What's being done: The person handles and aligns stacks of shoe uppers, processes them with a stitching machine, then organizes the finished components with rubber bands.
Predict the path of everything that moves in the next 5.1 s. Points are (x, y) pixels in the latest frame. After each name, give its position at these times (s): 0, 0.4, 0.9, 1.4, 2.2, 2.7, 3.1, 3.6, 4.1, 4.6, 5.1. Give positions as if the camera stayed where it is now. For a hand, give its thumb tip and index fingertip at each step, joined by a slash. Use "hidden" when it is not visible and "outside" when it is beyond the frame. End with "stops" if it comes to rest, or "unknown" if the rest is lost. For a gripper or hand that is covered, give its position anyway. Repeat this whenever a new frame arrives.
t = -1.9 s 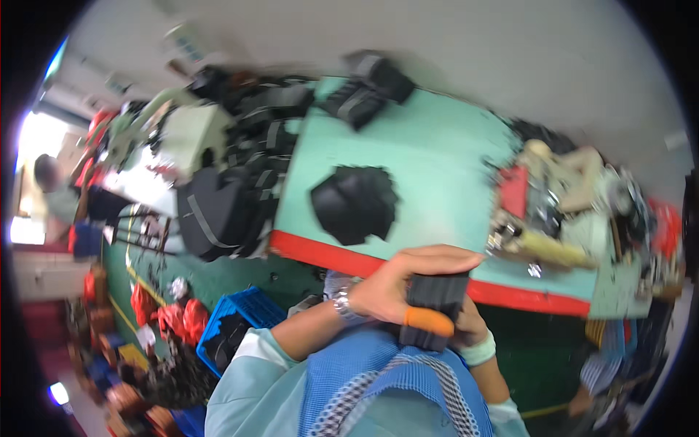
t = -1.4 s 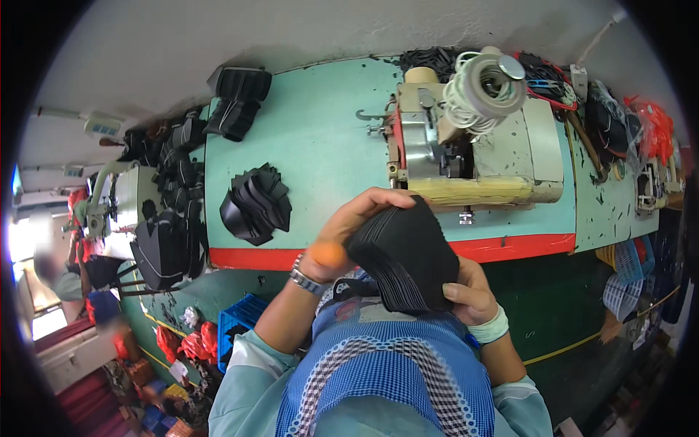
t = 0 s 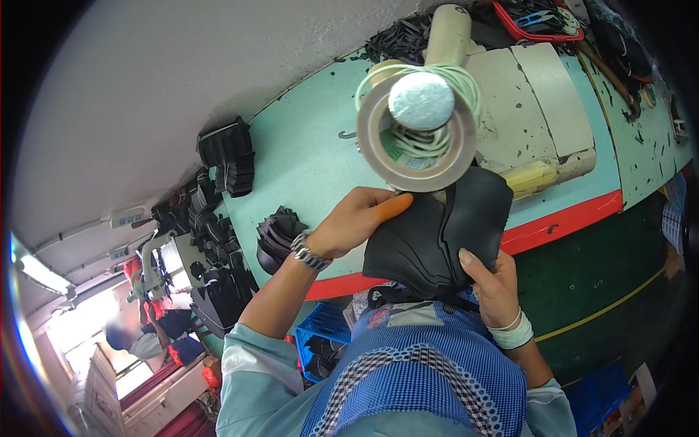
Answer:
stack of black shoe uppers: (439, 235) (439, 236) (441, 232) (447, 232) (449, 229) (452, 224) (450, 224) (453, 224) (456, 225) (460, 223) (466, 225)
left hand: (404, 200)/(411, 206) (399, 209)/(401, 229) (398, 213)/(401, 226) (398, 214)/(403, 227) (399, 216)/(399, 223) (400, 213)/(400, 237) (404, 208)/(401, 230) (404, 209)/(406, 228) (409, 211)/(404, 229) (407, 216)/(410, 226) (409, 218)/(407, 229)
right hand: (463, 254)/(454, 245) (467, 251)/(458, 241) (468, 250)/(459, 238) (469, 250)/(462, 236) (470, 249)/(466, 235) (472, 246)/(477, 225) (466, 247)/(470, 225) (470, 250)/(479, 222) (472, 250)/(496, 222) (475, 249)/(498, 221) (479, 252)/(503, 223)

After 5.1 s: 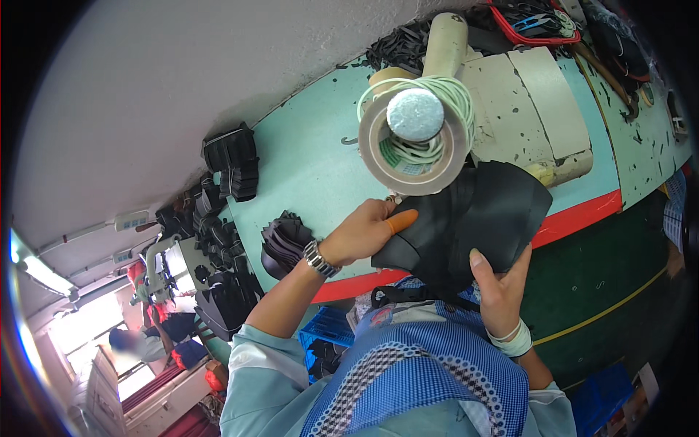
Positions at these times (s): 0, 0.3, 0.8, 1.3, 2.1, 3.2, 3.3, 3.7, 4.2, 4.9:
stack of black shoe uppers: (464, 227) (468, 226) (476, 223) (492, 250) (508, 295) (418, 270) (418, 263) (402, 255) (398, 257) (404, 260)
left hand: (409, 221)/(407, 233) (411, 225)/(408, 231) (402, 207)/(406, 221) (436, 266)/(436, 263) (435, 276)/(465, 226) (358, 278)/(399, 204) (403, 257)/(412, 213) (398, 224)/(408, 211) (388, 208)/(394, 179) (397, 207)/(406, 175)
right hand: (477, 253)/(500, 225) (478, 255)/(504, 226) (482, 256)/(507, 225) (527, 279)/(516, 246) (493, 328)/(502, 263) (453, 289)/(430, 264) (441, 285)/(437, 253) (424, 272)/(410, 268) (415, 258)/(397, 264) (429, 259)/(410, 259)

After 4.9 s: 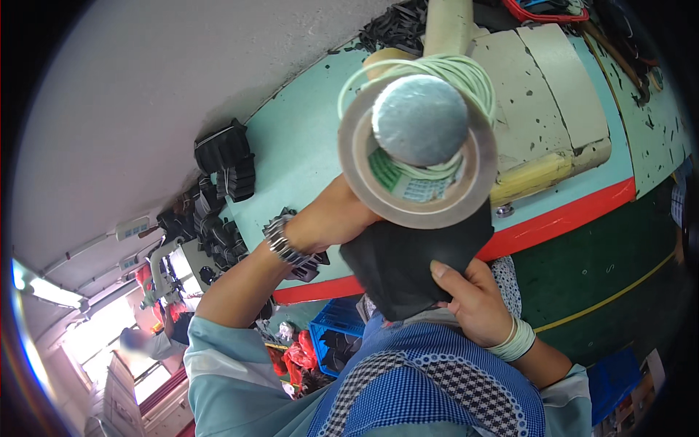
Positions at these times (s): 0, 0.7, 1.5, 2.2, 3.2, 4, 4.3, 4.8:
stack of black shoe uppers: (413, 262) (406, 266) (421, 253) (440, 246) (448, 238) (448, 248) (431, 291) (423, 275)
small stack of black shoe uppers: hidden hidden hidden hidden hidden hidden (504, 216) (555, 109)
left hand: (404, 205)/(412, 167) (395, 205)/(397, 162) (407, 210)/(413, 189) (396, 211)/(407, 180) (406, 195)/(409, 172) (405, 200)/(418, 186) (454, 234)/(437, 228) (420, 246)/(418, 232)
right hand: (440, 260)/(420, 259) (435, 266)/(418, 263) (445, 265)/(432, 255) (452, 262)/(442, 249) (460, 259)/(449, 242) (460, 270)/(450, 250) (511, 257)/(508, 214) (435, 305)/(433, 255)

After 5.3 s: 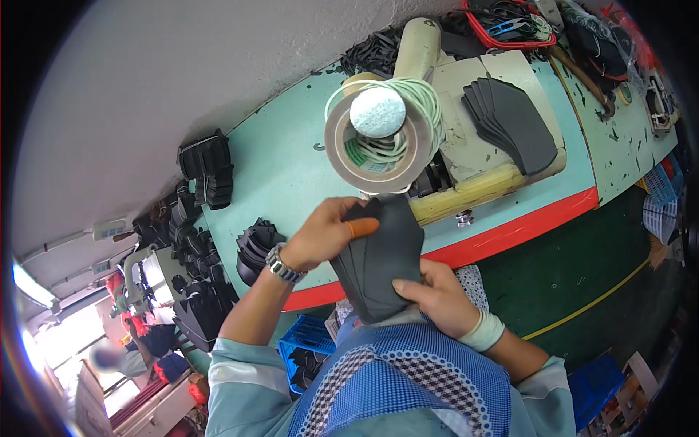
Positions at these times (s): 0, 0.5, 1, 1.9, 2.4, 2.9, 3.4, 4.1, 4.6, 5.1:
stack of black shoe uppers: (380, 258) (372, 254) (415, 236) (417, 235) (401, 250) (413, 242) (397, 257) (407, 253) (416, 249) (455, 234)
left hand: (374, 223)/(378, 217) (367, 211)/(378, 193) (372, 203)/(381, 177) (377, 206)/(389, 190) (371, 214)/(389, 197) (384, 202)/(391, 181) (368, 212)/(381, 209) (371, 217)/(386, 214) (380, 214)/(385, 225) (447, 243)/(432, 215)
right hand: (398, 282)/(384, 272) (390, 266)/(377, 265) (420, 247)/(407, 247) (426, 246)/(416, 243) (418, 263)/(404, 255) (421, 260)/(412, 255) (419, 272)/(408, 256) (425, 271)/(419, 246) (429, 275)/(423, 251) (447, 277)/(457, 244)

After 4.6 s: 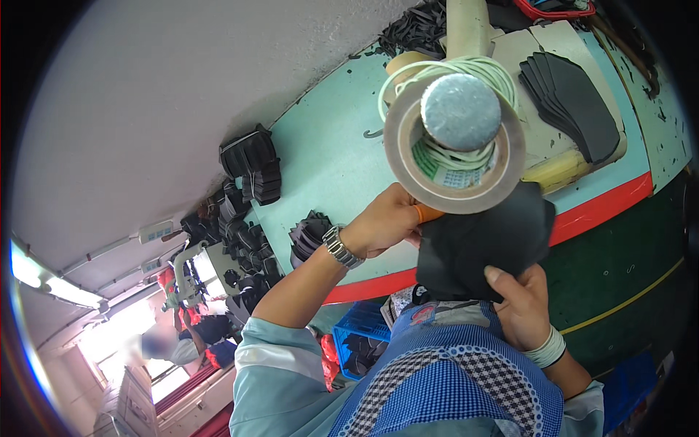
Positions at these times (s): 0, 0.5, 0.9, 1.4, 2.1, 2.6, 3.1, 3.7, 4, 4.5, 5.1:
stack of black shoe uppers: (481, 243) (521, 227) (571, 86) (574, 104) (479, 328) (444, 328) (443, 255) (408, 240) (398, 239) (398, 248) (439, 259)
left hand: (442, 205)/(447, 215) (514, 239)/(497, 205) (551, 297)/(546, 264) (570, 280)/(570, 242) (467, 358)/(478, 295) (446, 331)/(460, 290) (450, 241)/(446, 241) (433, 197)/(453, 195) (444, 197)/(461, 184) (436, 209)/(447, 187) (456, 214)/(462, 194)
right hand: (494, 273)/(487, 245) (511, 274)/(522, 238) (582, 145)/(591, 104) (596, 148)/(581, 93) (506, 280)/(480, 273) (492, 269)/(466, 267) (528, 227)/(526, 207) (558, 207)/(551, 190) (550, 201)/(546, 187) (535, 200)/(528, 186) (507, 178)/(503, 159)

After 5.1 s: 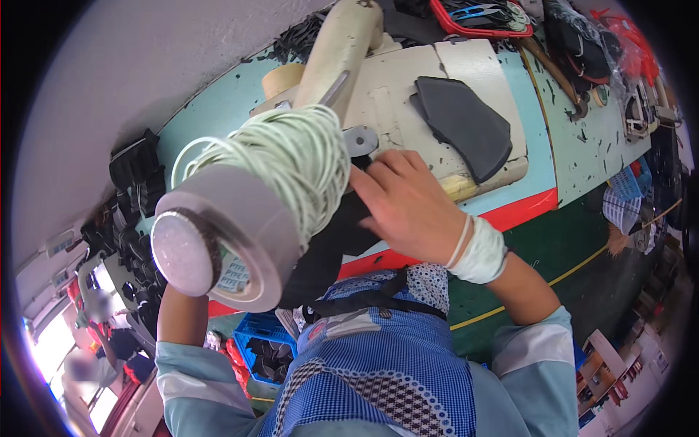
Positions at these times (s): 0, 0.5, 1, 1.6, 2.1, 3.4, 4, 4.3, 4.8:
stack of black shoe uppers: (306, 279) (303, 261) (310, 275) (351, 325) (280, 264) (305, 268) (300, 266) (298, 271) (261, 274)
small stack of black shoe uppers: (464, 125) (464, 125) (464, 125) (450, 105) (463, 110) stops
left hand: (320, 234)/(329, 211) (307, 230)/(312, 213) (285, 230)/(288, 218) (328, 326)/(342, 303) (291, 222)/(306, 211) (276, 244)/(290, 221) (260, 238)/(270, 219) (263, 233)/(271, 215) (266, 222)/(267, 208)
right hand: (370, 201)/(366, 183) (399, 240)/(390, 231) (371, 232)/(362, 221) (451, 151)/(476, 83) (399, 225)/(374, 180) (398, 216)/(387, 196) (394, 229)/(383, 206) (376, 221)/(375, 209) (413, 244)/(404, 230)

